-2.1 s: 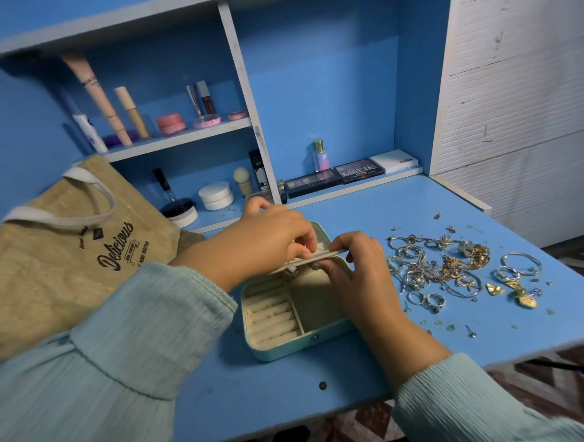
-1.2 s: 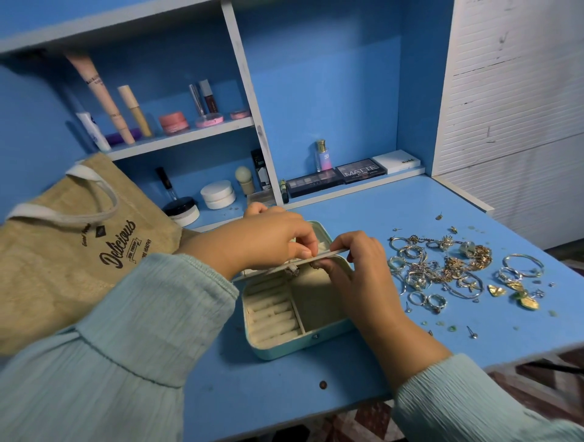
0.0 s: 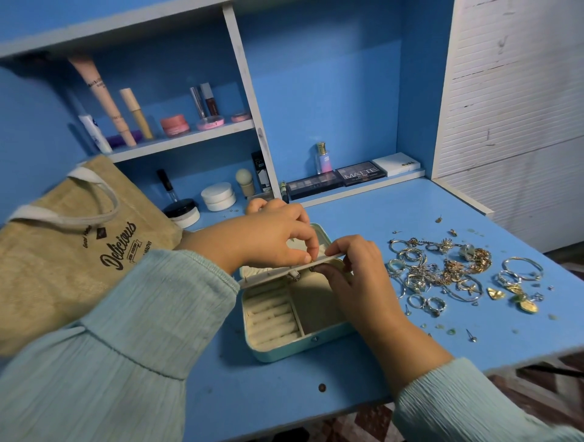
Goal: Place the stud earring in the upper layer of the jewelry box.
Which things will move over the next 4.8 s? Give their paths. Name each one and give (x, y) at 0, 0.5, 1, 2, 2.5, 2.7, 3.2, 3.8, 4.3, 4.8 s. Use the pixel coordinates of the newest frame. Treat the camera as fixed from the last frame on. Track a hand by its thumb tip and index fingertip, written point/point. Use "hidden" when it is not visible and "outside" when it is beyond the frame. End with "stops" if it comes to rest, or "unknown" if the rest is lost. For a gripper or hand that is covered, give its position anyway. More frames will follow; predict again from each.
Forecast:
cream earring panel of the jewelry box: (293, 270) (291, 268) (293, 270) (325, 269) (291, 285) stops
gold heart stud earring: (495, 293) (495, 293) (495, 293) (495, 293) (495, 293) (495, 293) (495, 293) (495, 293) (495, 287) (495, 278)
left hand: (316, 252)/(315, 260) (314, 251)/(312, 254) (315, 253)/(314, 261) (326, 270)/(330, 256) (401, 294)/(407, 273) (428, 313)/(439, 291) (477, 314)/(478, 285) (505, 287)/(499, 267) (490, 267)/(494, 274) (492, 266)/(498, 272)
right hand: (315, 265)/(325, 255) (315, 263)/(324, 252) (315, 264)/(323, 253) (346, 266)/(342, 260) (459, 285)/(457, 287) (501, 298)/(489, 294) (576, 314)/(558, 293) (522, 298)/(516, 278) (522, 295)/(519, 275) (485, 282)/(496, 283)

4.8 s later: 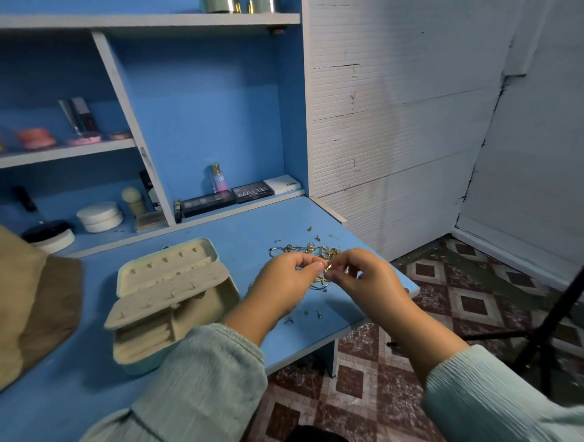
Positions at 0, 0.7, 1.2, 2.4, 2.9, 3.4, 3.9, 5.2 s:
gold heart stud earring: (327, 267) (286, 274) (301, 280) hidden hidden hidden hidden hidden
left hand: (323, 257)/(328, 262) (284, 264)/(290, 263) (293, 279)/(293, 287) (275, 305)/(273, 313) (222, 308)/(223, 311) (207, 289)/(207, 296) (202, 278)/(201, 285) (201, 270)/(197, 266)
right hand: (322, 271)/(326, 270) (287, 278)/(293, 279) (310, 279)/(308, 280) (338, 289)/(336, 294) (258, 269)/(252, 273) (229, 262)/(222, 268) (229, 256)/(220, 261) (225, 258)/(217, 263)

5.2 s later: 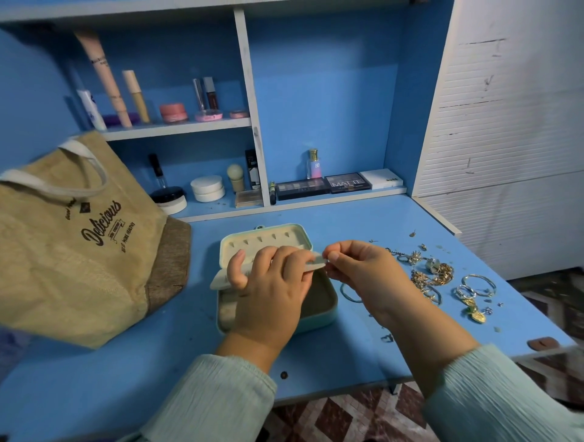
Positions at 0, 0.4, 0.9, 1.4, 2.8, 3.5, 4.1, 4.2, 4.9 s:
cream earring panel of the jewelry box: (268, 268) (268, 270) (261, 272) (260, 273) (256, 272) (255, 272) (265, 275) (266, 275) (249, 282)
left hand: (305, 261)/(302, 256) (299, 265)/(297, 273) (297, 268)/(299, 270) (296, 273)/(300, 274) (298, 270)/(295, 281) (296, 272)/(297, 279) (303, 271)/(300, 272) (303, 276)/(301, 274) (330, 295)/(328, 292)
right hand: (328, 253)/(320, 257) (323, 249)/(316, 252) (310, 257)/(305, 262) (311, 259)/(309, 263) (315, 264)/(309, 269) (318, 265)/(311, 273) (334, 258)/(322, 261) (335, 267)/(323, 270) (373, 276)/(371, 282)

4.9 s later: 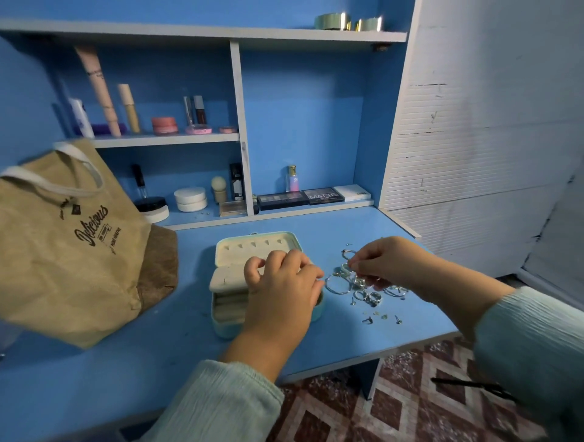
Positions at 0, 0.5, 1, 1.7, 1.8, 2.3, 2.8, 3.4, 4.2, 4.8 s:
cream earring panel of the jewelry box: (245, 275) (261, 275) stops
left hand: (318, 284)/(317, 281) (410, 286)/(407, 279) (434, 284)/(435, 270) (419, 286)/(419, 278) (418, 286)/(419, 280) (420, 283)/(422, 275) (420, 274)/(425, 269) (416, 268)/(417, 266) (450, 285)/(453, 278) (461, 295)/(458, 296)
right hand: (353, 266)/(352, 272) (459, 285)/(448, 282) (456, 292)/(440, 280) (428, 280)/(418, 278) (427, 280)/(420, 281) (433, 289)/(428, 287) (429, 286)/(418, 281) (426, 289)/(420, 286) (470, 298)/(470, 295) (468, 293)/(462, 291)

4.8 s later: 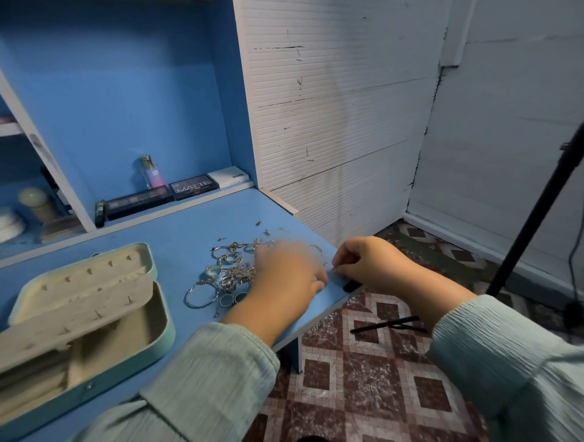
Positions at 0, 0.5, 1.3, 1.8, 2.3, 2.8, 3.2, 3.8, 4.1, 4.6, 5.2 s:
cream earring panel of the jewelry box: (71, 321) (71, 321) (81, 314) (76, 285) (86, 265) (94, 261) (90, 267) (87, 287) (92, 290) (95, 296) (99, 295)
small silver stud earring: hidden hidden hidden (139, 289) (117, 266) (111, 256) (119, 256) hidden hidden hidden hidden
left hand: (327, 270)/(328, 271) (291, 256)/(289, 254) (112, 335)/(116, 340) (91, 284)/(91, 286) (78, 256)/(90, 258) (83, 244)/(90, 244) (73, 245)/(75, 247) (88, 236)/(92, 241) (116, 259)/(110, 258) (126, 262)/(122, 271) (132, 257)/(137, 264)
right hand: (335, 265)/(331, 265) (306, 258)/(292, 262) (169, 299)/(164, 309) (148, 293)/(134, 297) (119, 267)/(113, 262) (113, 257)/(106, 251) (119, 257)/(121, 256) (133, 270)/(122, 269) (134, 274)/(125, 275) (139, 277)/(123, 277) (139, 275)/(122, 276)

